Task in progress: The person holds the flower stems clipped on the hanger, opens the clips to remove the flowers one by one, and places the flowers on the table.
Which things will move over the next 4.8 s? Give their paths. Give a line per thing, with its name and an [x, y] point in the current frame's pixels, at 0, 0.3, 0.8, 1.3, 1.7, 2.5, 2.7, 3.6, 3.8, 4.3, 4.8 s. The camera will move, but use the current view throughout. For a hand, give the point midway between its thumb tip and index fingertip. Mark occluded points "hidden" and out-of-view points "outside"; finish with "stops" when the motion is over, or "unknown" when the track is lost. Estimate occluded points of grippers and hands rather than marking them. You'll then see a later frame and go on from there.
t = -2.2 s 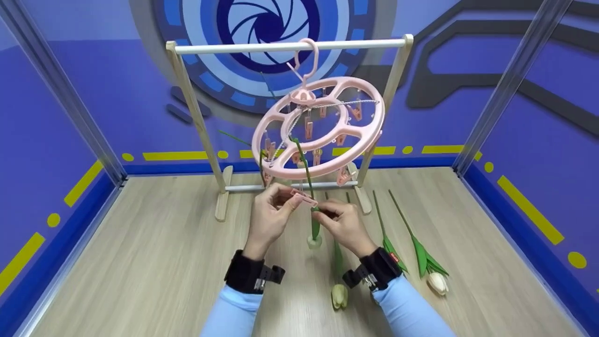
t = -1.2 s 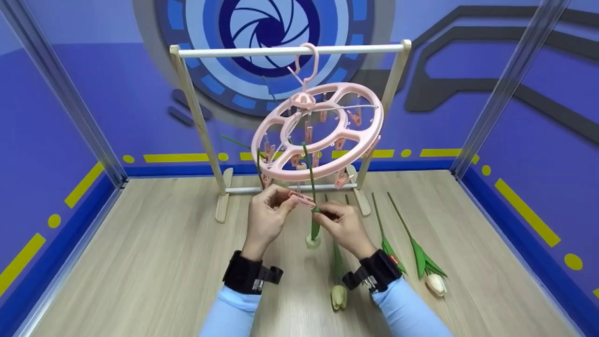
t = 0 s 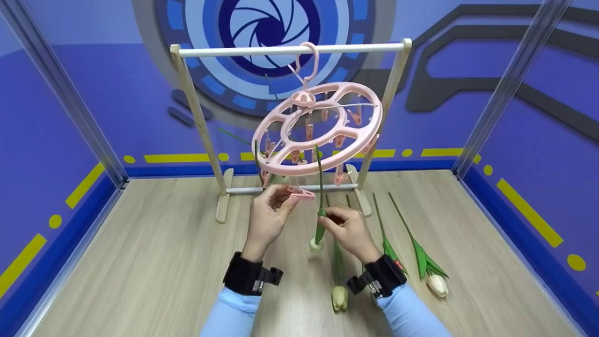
white tulip: [321, 211] [324, 211] [331, 213] [341, 212] [348, 211] [348, 219] [344, 223] [321, 238] [319, 240] [315, 247] [315, 250]
left hand: [300, 195] [299, 194] [298, 195] [295, 202] [286, 210] [285, 219] stops
right hand: [322, 221] [324, 222] [330, 223] [340, 222] [348, 219] [348, 224] [345, 227] [325, 239] [322, 242] [319, 249] [319, 254]

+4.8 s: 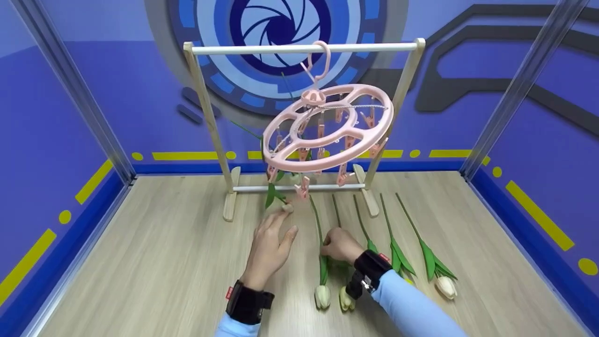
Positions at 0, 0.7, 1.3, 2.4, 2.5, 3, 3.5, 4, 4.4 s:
white tulip: [323, 250] [323, 250] [333, 259] stops
left hand: [297, 221] [297, 221] [295, 221] [274, 193] [273, 190] [271, 178] [277, 178] [283, 181] [294, 182]
right hand: [326, 254] [326, 255] [336, 250] [337, 237] [336, 236] [333, 222] [328, 216] [325, 216] [321, 221]

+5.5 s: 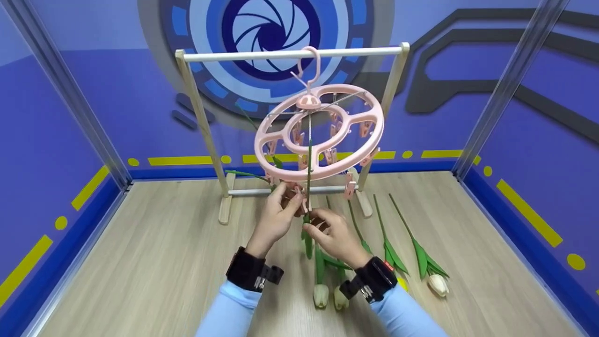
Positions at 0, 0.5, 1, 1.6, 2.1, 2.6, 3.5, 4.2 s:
left hand: [306, 195] [307, 200] [307, 203] [304, 205] [300, 198] [302, 201] [296, 210] [294, 210]

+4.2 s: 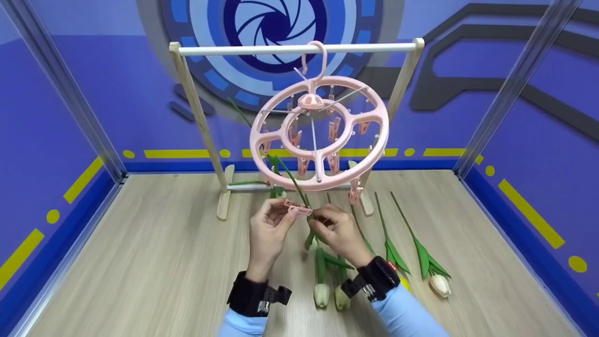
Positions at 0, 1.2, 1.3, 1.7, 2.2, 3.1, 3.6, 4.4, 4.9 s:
pale pink tulip: [309, 213] [306, 215] [306, 215] [309, 215] [311, 214] [313, 215] [315, 216] [324, 215] [336, 215]
left hand: [297, 209] [295, 210] [295, 210] [294, 209] [293, 208] [291, 206] [287, 201] stops
right hand: [313, 222] [310, 224] [310, 223] [312, 222] [317, 222] [318, 223] [318, 224] [325, 223] [338, 218]

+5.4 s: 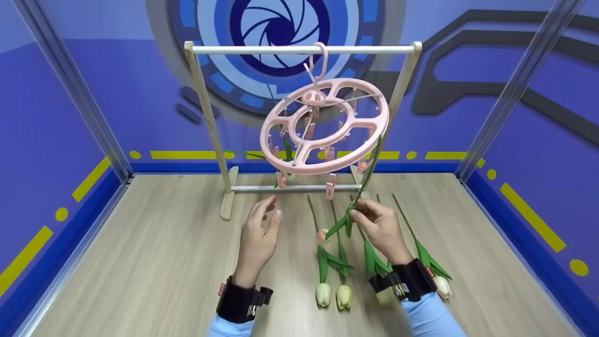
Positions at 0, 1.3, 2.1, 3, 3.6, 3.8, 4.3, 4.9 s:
pale pink tulip: [352, 208] [333, 231] [307, 240] [300, 247] stops
left hand: [282, 206] [275, 212] [275, 212] [275, 212] [276, 213] [275, 213] [273, 212] [261, 181]
right hand: [353, 213] [337, 230] [311, 240] [304, 248] [309, 252] [312, 250] [326, 237] [331, 200]

